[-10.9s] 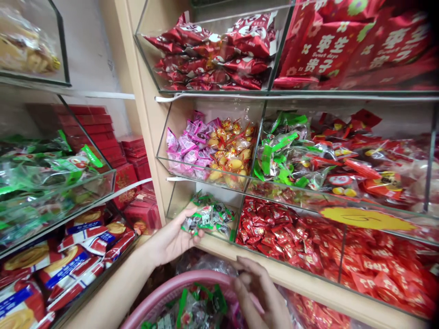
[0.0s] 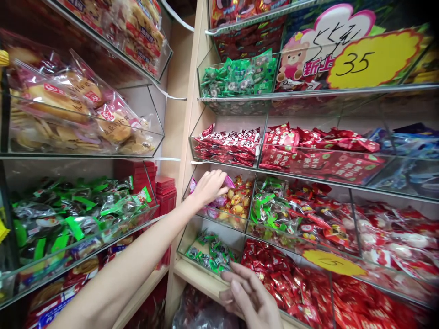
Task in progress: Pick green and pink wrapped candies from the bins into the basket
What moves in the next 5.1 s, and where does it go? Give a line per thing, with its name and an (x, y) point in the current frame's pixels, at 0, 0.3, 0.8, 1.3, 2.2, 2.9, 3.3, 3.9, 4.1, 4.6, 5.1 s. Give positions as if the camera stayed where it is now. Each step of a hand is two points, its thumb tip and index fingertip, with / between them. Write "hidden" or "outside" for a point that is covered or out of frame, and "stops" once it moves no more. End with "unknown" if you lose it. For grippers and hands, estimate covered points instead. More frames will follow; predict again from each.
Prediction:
pink wrapped candy: (228, 183) (236, 230) (236, 280) (241, 291) (241, 302) (240, 301) outside outside outside outside hidden
pink wrapped candy: hidden hidden hidden hidden hidden (236, 262) (231, 308) hidden hidden hidden hidden
left hand: (228, 187)/(224, 182) (238, 239)/(230, 237) (232, 288)/(227, 298) (238, 299)/(231, 312) (219, 204)/(217, 206) (236, 246)/(234, 254) (235, 292)/(231, 305) outside/(238, 298) outside/(232, 300) outside outside
right hand: (234, 273)/(231, 262) (243, 254)/(244, 237) (243, 271)/(232, 267) (248, 273)/(237, 269) (253, 275)/(235, 276) (250, 275)/(233, 279) (227, 315)/(222, 297) (220, 318)/(219, 291) (217, 326)/(221, 291) (236, 295)/(235, 290) (232, 301)/(232, 293)

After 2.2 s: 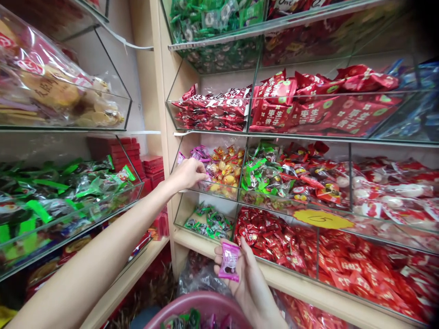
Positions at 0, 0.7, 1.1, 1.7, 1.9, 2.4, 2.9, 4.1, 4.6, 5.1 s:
pink wrapped candy: (230, 260) (229, 260) (221, 283) (216, 292) (215, 296) outside hidden hidden hidden hidden
pink wrapped candy: hidden (222, 228) (220, 267) hidden hidden hidden hidden hidden hidden hidden
left hand: (208, 176)/(206, 178) (222, 213)/(221, 222) (224, 253)/(221, 263) (220, 302)/(228, 257) (218, 310)/(223, 259) outside/(223, 296) outside/(216, 325) (228, 288)/(229, 273) (193, 173)/(197, 157) (202, 164)/(203, 146)
right hand: (241, 237)/(224, 240) (239, 238)/(223, 243) (215, 273)/(212, 258) (211, 275)/(212, 253) (209, 281)/(215, 253) (228, 255)/(228, 251) (224, 260)/(225, 253) (221, 264)/(222, 259) (219, 265)/(220, 261) (218, 266)/(218, 262)

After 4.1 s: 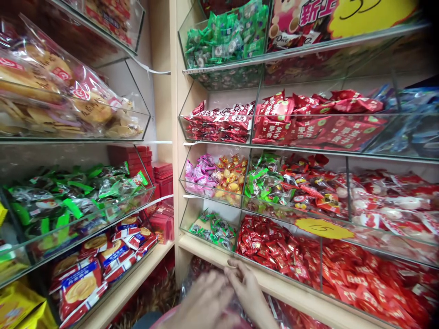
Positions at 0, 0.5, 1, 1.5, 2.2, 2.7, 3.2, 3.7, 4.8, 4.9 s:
pink wrapped candy: hidden hidden (205, 163) (219, 255) (208, 276) outside hidden hidden hidden hidden
left hand: (231, 290)/(232, 276) (200, 179)/(204, 164) (209, 171)/(210, 155) (218, 270)/(213, 230) (212, 276)/(212, 262) outside outside (192, 172)/(189, 165) (234, 294)/(246, 278) (233, 292)/(243, 276)
right hand: (225, 268)/(225, 264) (223, 269)/(224, 266) (222, 270)/(221, 267) (234, 262)/(229, 243) (218, 276)/(223, 250) (229, 264)/(233, 249) (227, 266)/(230, 250) (225, 268)/(229, 250) (244, 257)/(227, 250) (243, 256)/(226, 251)

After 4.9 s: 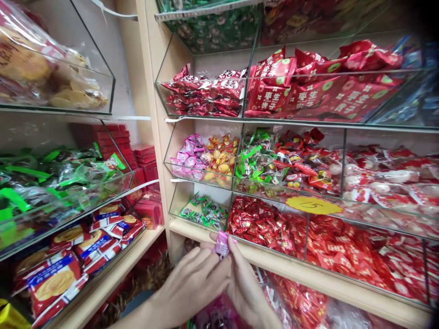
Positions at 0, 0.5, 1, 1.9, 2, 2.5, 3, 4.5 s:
pink wrapped candy: (222, 244) (213, 257) (208, 254) hidden hidden hidden hidden hidden
left hand: (221, 274)/(231, 257) (214, 241)/(211, 251) (206, 240)/(205, 247) (212, 325)/(213, 320) (207, 269)/(209, 275) (195, 151)/(199, 142) (195, 145)/(198, 145) (192, 248)/(192, 227)
right hand: (232, 238)/(214, 234) (214, 252)/(202, 250) (202, 268)/(204, 244) (216, 261)/(222, 236) (215, 260)/(221, 236) (210, 262)/(217, 237) (209, 264)/(215, 238) (222, 244)/(219, 234)

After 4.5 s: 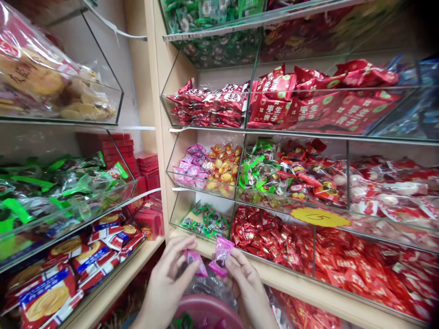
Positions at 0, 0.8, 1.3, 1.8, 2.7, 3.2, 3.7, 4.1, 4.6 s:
pink wrapped candy: (196, 262) (191, 271) (200, 270) (192, 275) hidden hidden hidden hidden hidden
pink wrapped candy: (222, 256) (205, 275) (214, 264) (223, 264) (221, 266) (202, 272) hidden hidden hidden
left hand: (195, 262)/(195, 240) (186, 267)/(186, 255) (198, 271)/(208, 257) (194, 269)/(196, 261) (202, 296)/(210, 299) (199, 263)/(202, 267) outside (195, 181)/(196, 184) (195, 159)/(197, 160)
right hand: (227, 259)/(222, 247) (208, 269)/(204, 263) (207, 275)/(211, 257) (213, 268)/(219, 255) (211, 272)/(218, 254) (201, 292)/(210, 253) (211, 271)/(216, 250) stops

